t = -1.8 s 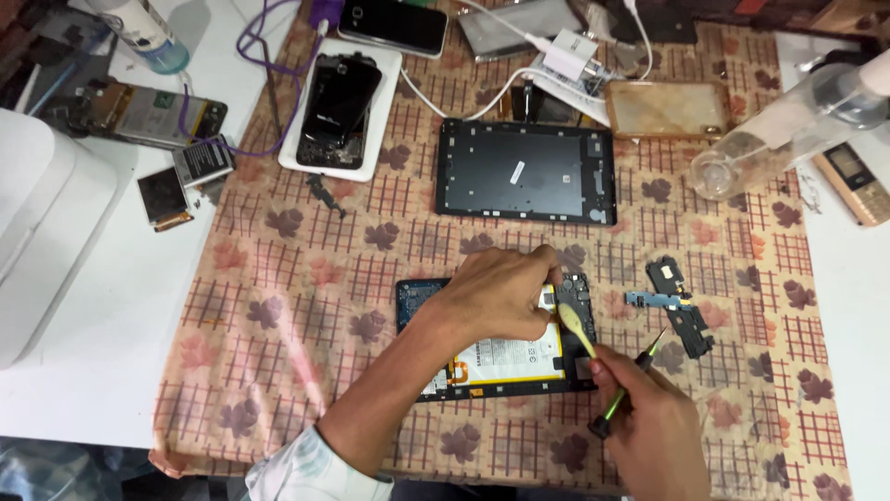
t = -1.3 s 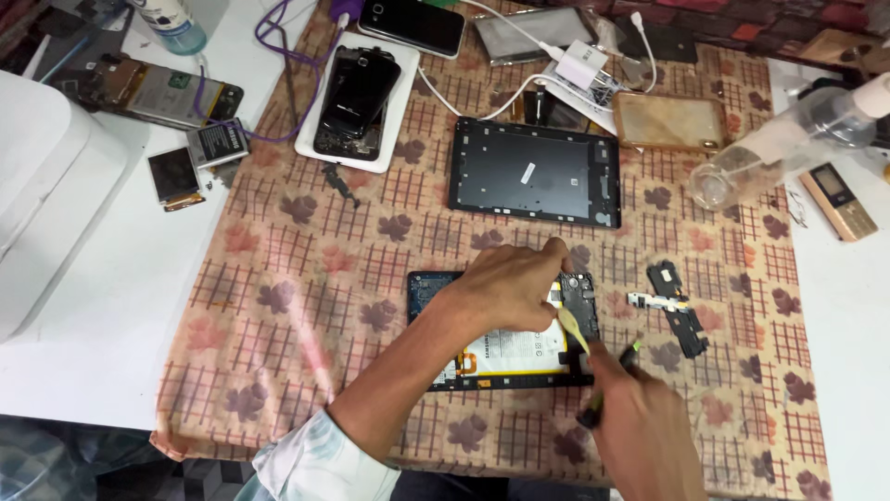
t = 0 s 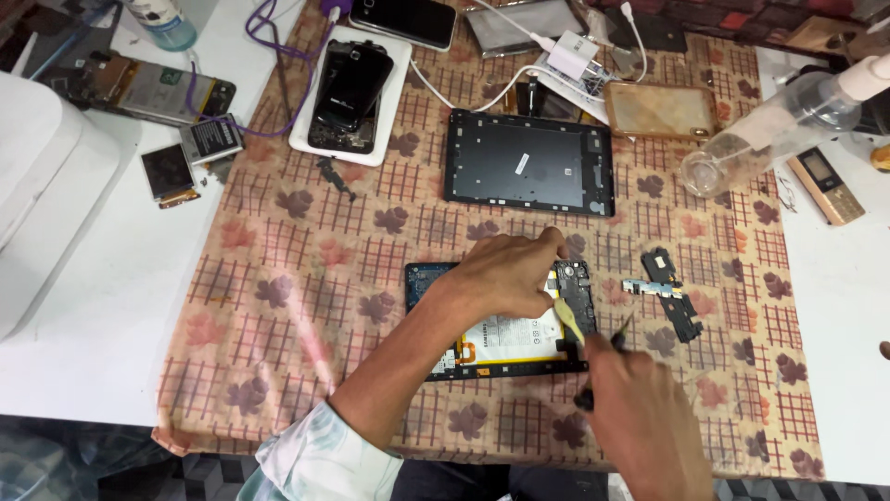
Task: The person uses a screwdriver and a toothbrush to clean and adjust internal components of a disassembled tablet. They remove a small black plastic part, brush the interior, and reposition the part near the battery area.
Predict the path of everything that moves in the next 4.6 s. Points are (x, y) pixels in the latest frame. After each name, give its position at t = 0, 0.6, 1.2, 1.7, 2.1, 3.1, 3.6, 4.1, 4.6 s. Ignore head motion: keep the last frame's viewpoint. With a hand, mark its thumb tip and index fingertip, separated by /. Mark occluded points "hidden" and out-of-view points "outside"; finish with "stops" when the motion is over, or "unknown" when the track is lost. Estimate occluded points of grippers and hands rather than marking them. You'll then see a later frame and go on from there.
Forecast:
yellow-orange toothbrush: (584, 342) (630, 334) (629, 355) stops
green and black screwdriver: (605, 362) (663, 364) (599, 397) (597, 382) (595, 380) (594, 384) (591, 386) (587, 395) (585, 396)
left hand: (533, 306)/(552, 255) (533, 305)/(551, 300) stops
right hand: (614, 388)/(595, 354) (634, 346)/(642, 334) (613, 380)/(594, 358) (575, 356)/(584, 337) (575, 356)/(582, 337) (574, 357)/(580, 339) (574, 355)/(580, 337) (578, 370)/(583, 350) (579, 377)/(586, 345)

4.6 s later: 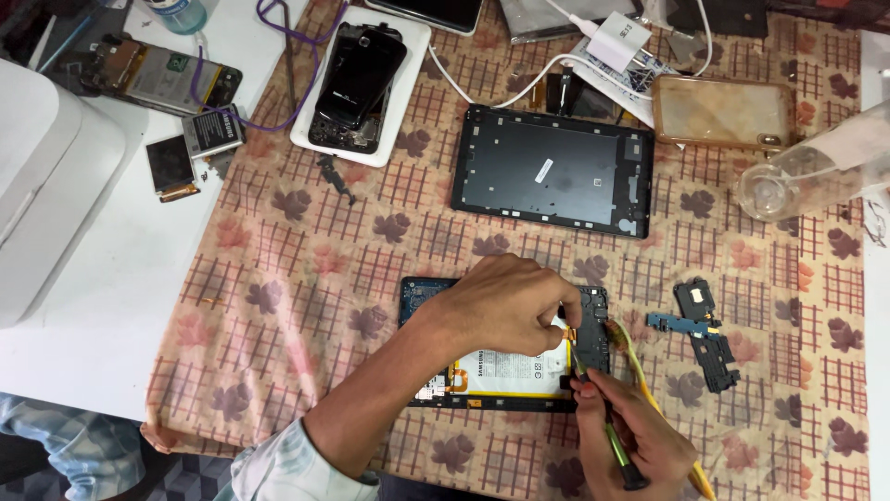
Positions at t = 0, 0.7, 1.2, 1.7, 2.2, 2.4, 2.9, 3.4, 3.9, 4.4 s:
right hand: (600, 401)/(611, 367) (586, 388)/(592, 366) (587, 392)/(595, 369) (599, 390)/(603, 367) (585, 381)/(594, 360) (597, 386)/(602, 367) (596, 394)/(599, 363) (585, 389)/(590, 363) (596, 399)/(602, 376) (594, 393)/(599, 372)

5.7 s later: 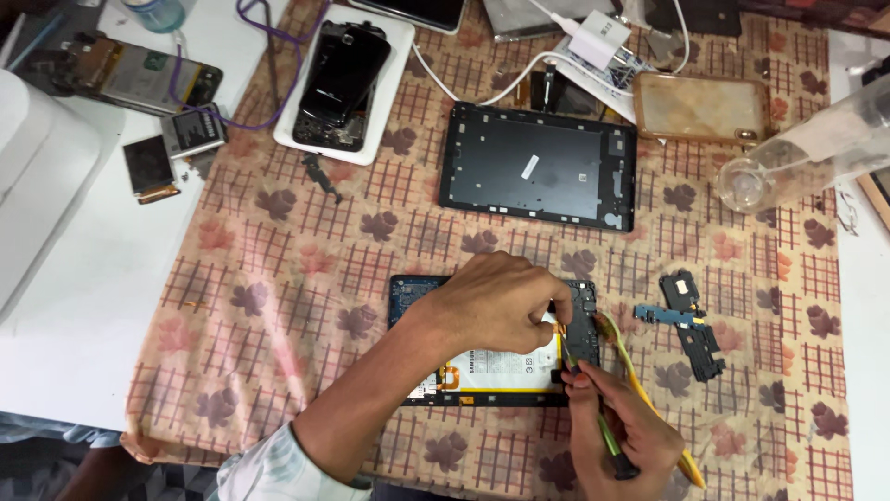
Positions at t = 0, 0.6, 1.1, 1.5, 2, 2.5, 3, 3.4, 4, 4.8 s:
left hand: (533, 334)/(551, 327) (535, 333)/(553, 324) (534, 332)/(553, 324) (535, 336)/(565, 280) stops

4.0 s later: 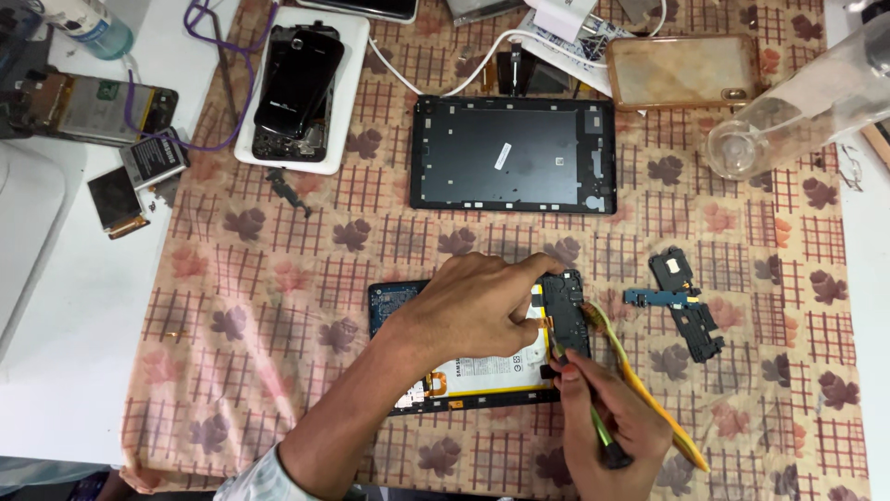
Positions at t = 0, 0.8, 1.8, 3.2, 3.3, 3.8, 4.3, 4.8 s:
green and black screwdriver: (587, 404) (591, 408) (590, 408) (594, 414) (596, 416) (600, 417) (628, 414) (648, 365)
left hand: (526, 330)/(553, 267) (527, 329)/(553, 267) (520, 329)/(551, 267) (521, 328)/(550, 267) (519, 329)/(549, 269) (520, 326)/(551, 267) (542, 290)/(549, 274) (539, 336)/(558, 274)
right hand: (572, 374)/(578, 353) (571, 374)/(573, 355) (571, 372)/(574, 351) (578, 374)/(579, 356) (577, 373)/(578, 354) (575, 373)/(578, 357) (601, 387)/(627, 366) (676, 401)/(691, 378)

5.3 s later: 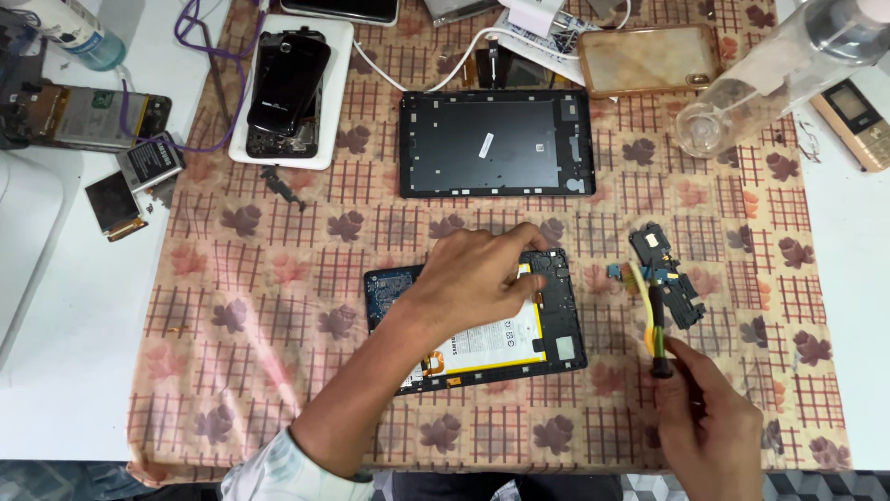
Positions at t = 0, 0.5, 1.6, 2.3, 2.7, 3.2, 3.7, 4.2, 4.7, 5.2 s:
yellow-orange toothbrush: (654, 341) (656, 358) (772, 339) (579, 355) (573, 347) (631, 373) (695, 405) (593, 358) (672, 299) (670, 299)
green and black screwdriver: (658, 327) (659, 334) (725, 277) (596, 309) (583, 305) (609, 322) (615, 304) (615, 304) (610, 309) (595, 370)
small black plastic part: (667, 276) (675, 275) (744, 235) stops
small blue circuit board: (641, 274) (646, 276) (652, 251) stops
left hand: (538, 285)/(536, 251) (515, 301)/(539, 248) (543, 277)/(555, 240) (518, 297)/(546, 247) (517, 298)/(546, 247) (518, 296)/(545, 244) (533, 301)/(545, 250) (517, 303)/(543, 248) (532, 292)/(540, 245) (522, 301)/(545, 252)
right hand: (667, 376)/(670, 344) (669, 397)/(666, 366) (826, 410)/(798, 375) (590, 379)/(584, 337) (582, 417)/(580, 336) (657, 425)/(628, 364) (713, 435)/(696, 398) (596, 374)/(598, 340) (613, 364)/(601, 300) (590, 353)/(606, 342)

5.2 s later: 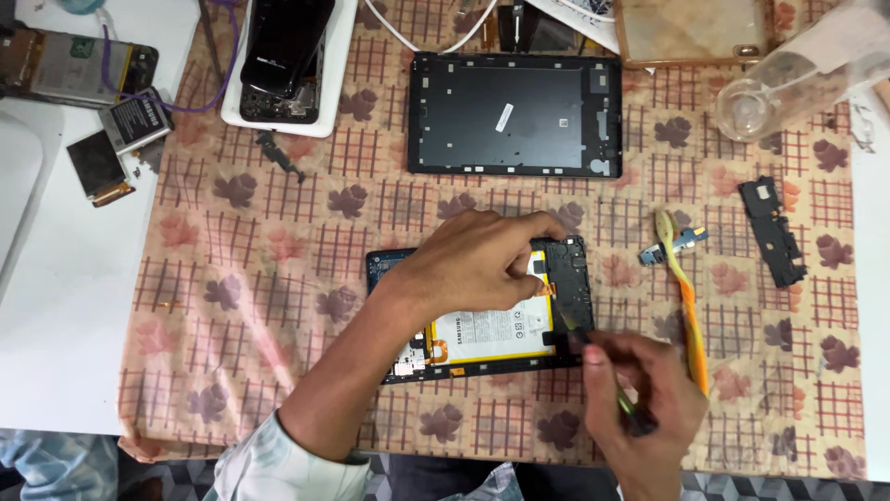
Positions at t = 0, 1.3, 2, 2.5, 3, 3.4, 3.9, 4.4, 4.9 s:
green and black screwdriver: (608, 377) (599, 358) (601, 365) (601, 365) (604, 366) (604, 363) (607, 367) (596, 368) (606, 367)
right hand: (598, 350)/(615, 339) (587, 340)/(590, 318) (590, 346)/(591, 329) (589, 347)/(590, 327) (590, 347)/(592, 327) (593, 343)/(592, 325) (599, 346)/(597, 329) (587, 351)/(587, 332) (597, 347)/(596, 329)

